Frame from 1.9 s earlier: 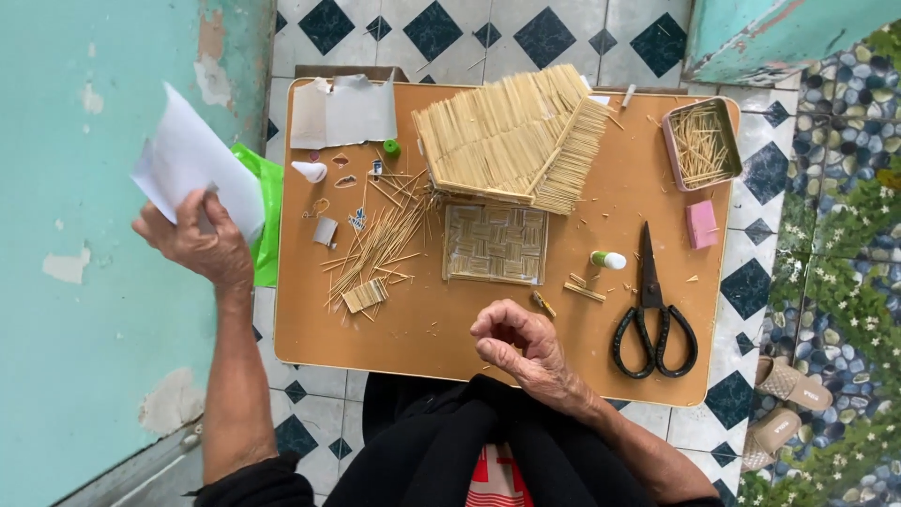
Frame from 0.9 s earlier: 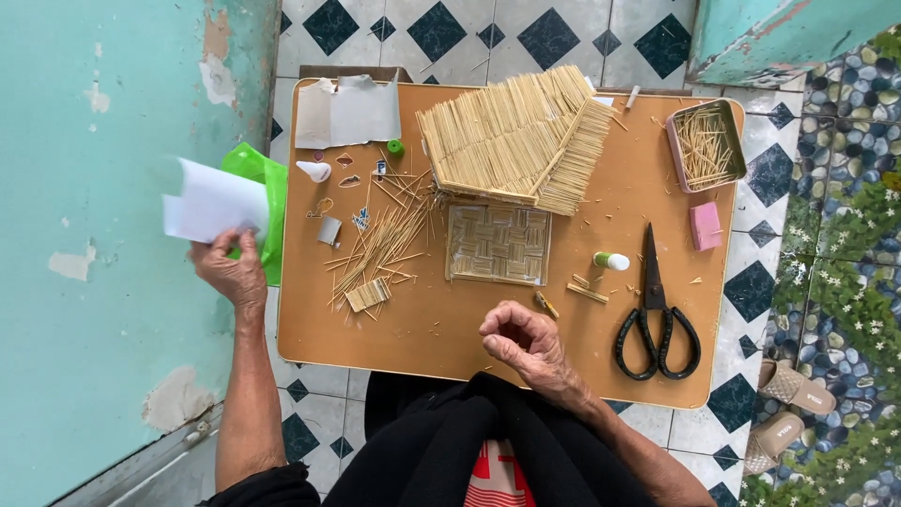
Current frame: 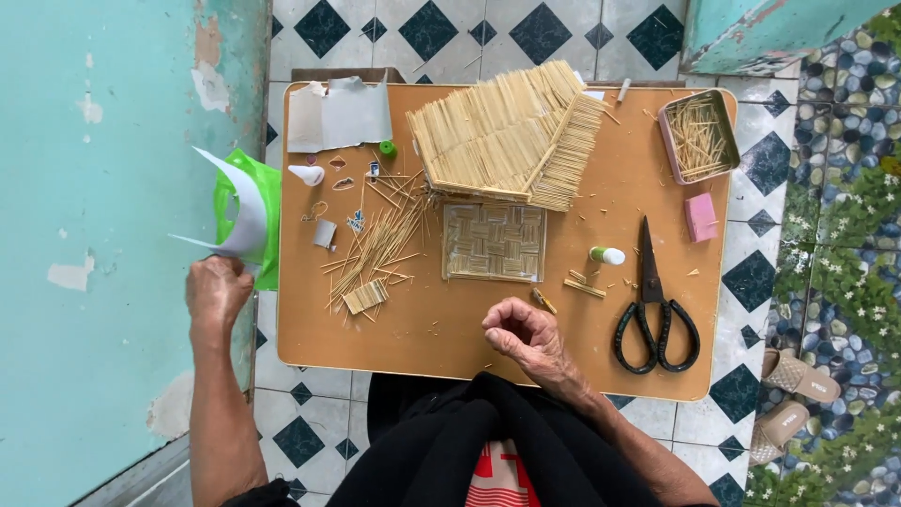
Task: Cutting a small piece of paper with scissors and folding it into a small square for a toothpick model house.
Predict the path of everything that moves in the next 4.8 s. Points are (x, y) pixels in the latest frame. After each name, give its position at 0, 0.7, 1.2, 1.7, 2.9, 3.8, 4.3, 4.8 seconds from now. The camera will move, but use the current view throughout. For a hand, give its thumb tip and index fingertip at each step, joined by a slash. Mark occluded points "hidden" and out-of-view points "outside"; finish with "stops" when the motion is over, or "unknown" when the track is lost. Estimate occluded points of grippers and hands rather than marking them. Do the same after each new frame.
small white paper piece: hidden (225, 221) (405, 280) (520, 317) (530, 320) (530, 330) (534, 320) (529, 314)
left hand: (241, 280)/(246, 278) (221, 229)/(224, 231) (403, 286)/(407, 279) (525, 327)/(523, 309) (527, 310)/(530, 302) (530, 318)/(527, 317) (528, 327)/(520, 298) (526, 307)/(528, 303)
right hand: (486, 331)/(486, 327) (495, 332)/(493, 329) (495, 328)/(493, 323) (530, 316)/(533, 296) (540, 311)/(546, 303) (533, 321)/(541, 320) (546, 317)/(555, 313) (527, 322)/(543, 300)

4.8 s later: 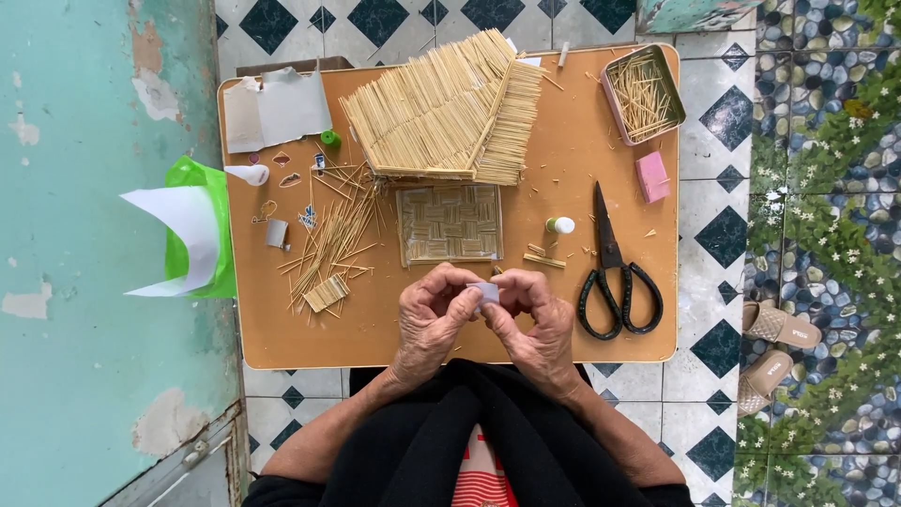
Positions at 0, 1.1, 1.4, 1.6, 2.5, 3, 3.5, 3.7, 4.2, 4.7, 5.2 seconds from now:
small white paper piece: (484, 293) (487, 308) (487, 309) (487, 315) (486, 314) (487, 312) (486, 311) (485, 310) (485, 308) stops
left hand: (480, 287)/(483, 282) (489, 299)/(491, 299) (488, 299)/(491, 297) stops
right hand: (483, 302)/(497, 278) (490, 298)/(499, 291) (489, 299)/(495, 297) (488, 302)/(494, 299) (490, 304)/(494, 301) (489, 303)/(495, 301) (488, 302)/(494, 300) (488, 302)/(494, 298) (487, 304)/(493, 298) (492, 302)/(499, 291) (492, 305)/(500, 290)

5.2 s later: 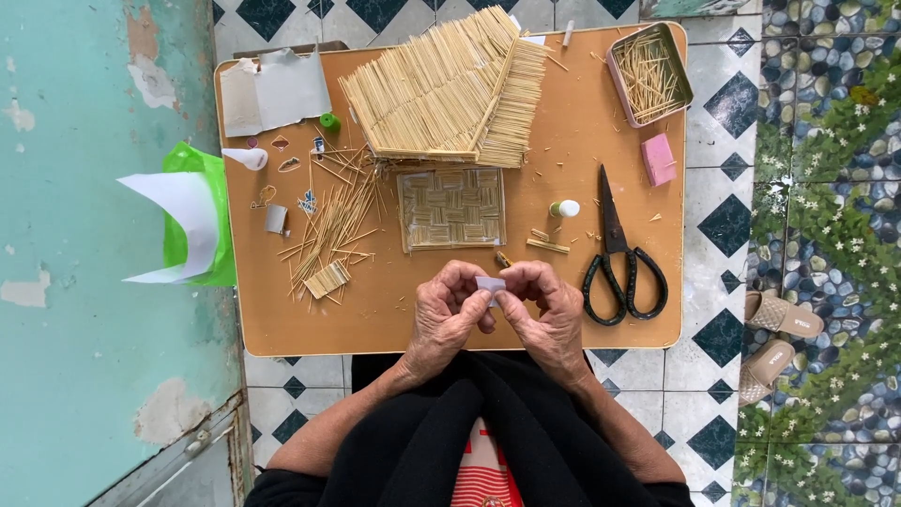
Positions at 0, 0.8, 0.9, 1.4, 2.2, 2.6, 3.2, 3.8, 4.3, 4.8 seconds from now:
right hand: (495, 291)/(504, 275) (493, 290)/(495, 289) (494, 289)/(495, 289) (489, 290)/(488, 298) (494, 294)/(490, 299) (488, 292)/(492, 288) stops

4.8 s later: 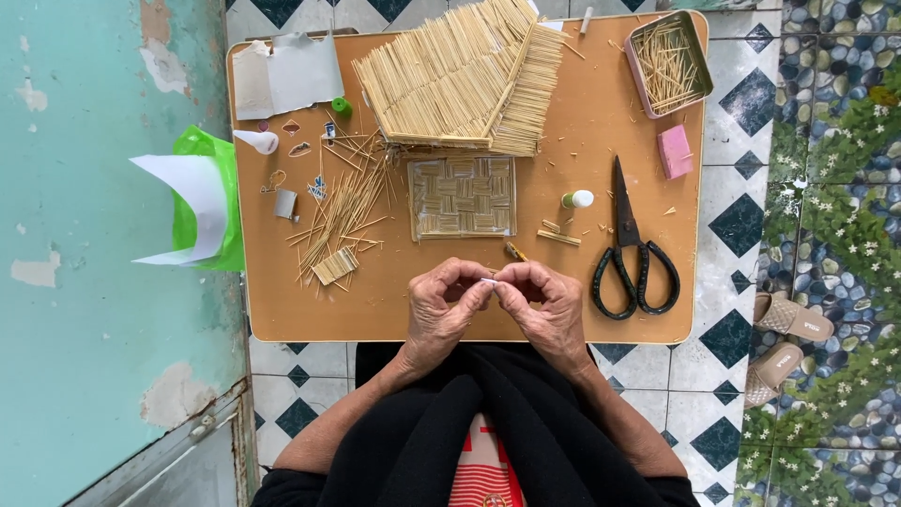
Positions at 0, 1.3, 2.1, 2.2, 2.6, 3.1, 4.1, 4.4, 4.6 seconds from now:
left hand: (494, 280)/(491, 276) (488, 285)/(484, 293) (487, 286)/(486, 288) (483, 284)/(481, 289) (486, 288)/(480, 294) (489, 287)/(482, 291) (484, 288)/(483, 281) (491, 292)/(484, 294) (494, 293)/(486, 296)
right hand: (493, 283)/(497, 277) (486, 286)/(491, 290) (487, 284)/(487, 291) (484, 287)/(487, 292) (483, 291)/(489, 297) (485, 289)/(492, 297) (495, 284)/(493, 289) stops

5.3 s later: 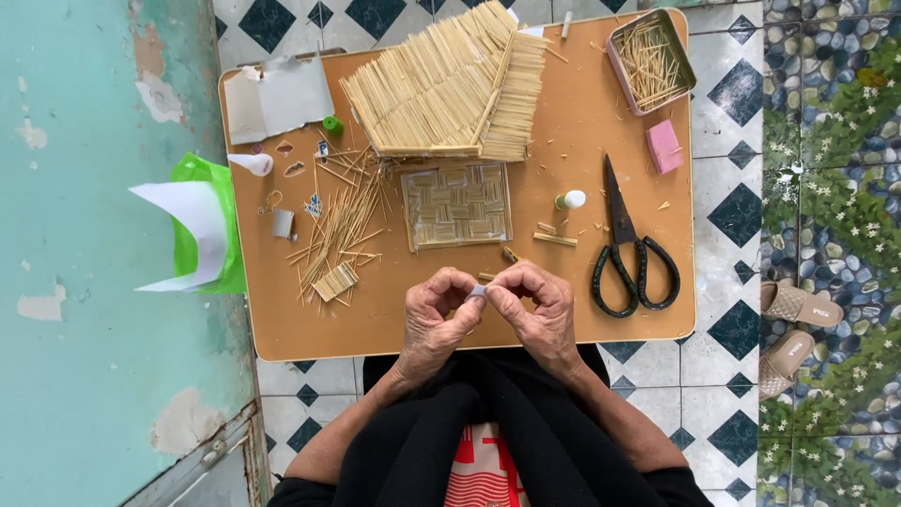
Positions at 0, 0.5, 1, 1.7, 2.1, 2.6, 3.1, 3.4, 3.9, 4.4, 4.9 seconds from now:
small white paper piece: (477, 292) (474, 285) (478, 286) (480, 290) (479, 291) (481, 291) (492, 291) (496, 290) (499, 286) (487, 268) (478, 265)
left hand: (488, 294)/(480, 295) (481, 291)/(478, 292) (483, 290)/(480, 296) (482, 292)/(478, 295) (485, 296)/(481, 295) (488, 295)/(485, 299) (493, 291)/(489, 295) (497, 292)/(494, 291) (504, 287)/(499, 282) (482, 268)/(487, 266) (475, 269)/(476, 259)
right hand: (486, 286)/(489, 293) (483, 277)/(489, 290) (486, 280)/(492, 292) (488, 288)/(493, 299) (491, 289)/(496, 298) (490, 291)/(497, 300) (496, 289)/(502, 301) (509, 283)/(506, 290) (545, 276)/(544, 273) (619, 291)/(638, 266) (626, 294)/(641, 262)

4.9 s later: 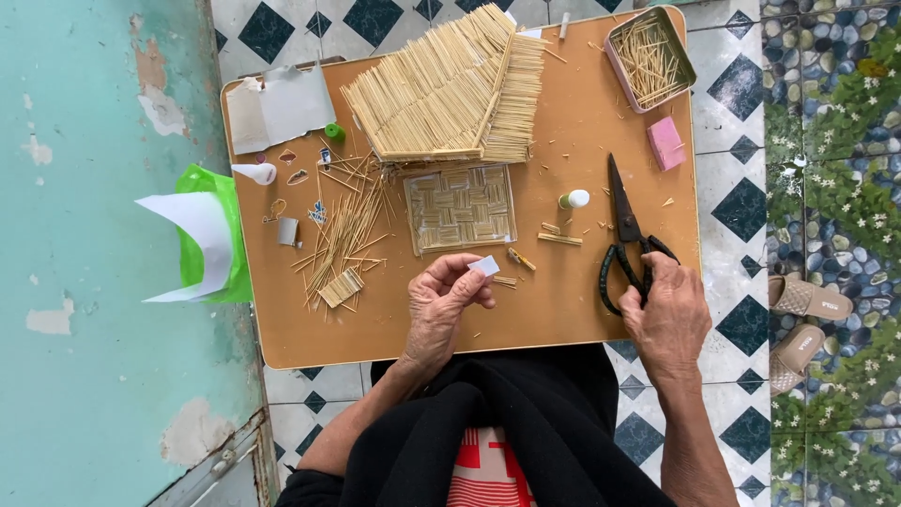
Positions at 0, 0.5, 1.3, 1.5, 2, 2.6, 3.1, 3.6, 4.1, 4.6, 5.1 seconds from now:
black scissors: (629, 234) (765, 262) (602, 320) (552, 326) (533, 320) (530, 311) (527, 307) stops
left hand: (481, 270)/(482, 261) (480, 277)/(480, 268) (475, 270)/(474, 261) (470, 266)/(469, 254) (476, 261)/(472, 246) (493, 266)/(488, 249) (494, 268)/(489, 255) (497, 270)/(493, 269) stops
right hand: (634, 291)/(648, 258) (696, 337)/(717, 270) (608, 402)/(562, 297) (531, 371)/(520, 307) (508, 356)/(513, 298) (505, 350)/(512, 291) (502, 339)/(511, 292) (498, 341)/(512, 291) (500, 352)/(506, 295) (495, 341)/(513, 290) (492, 342)/(515, 285)

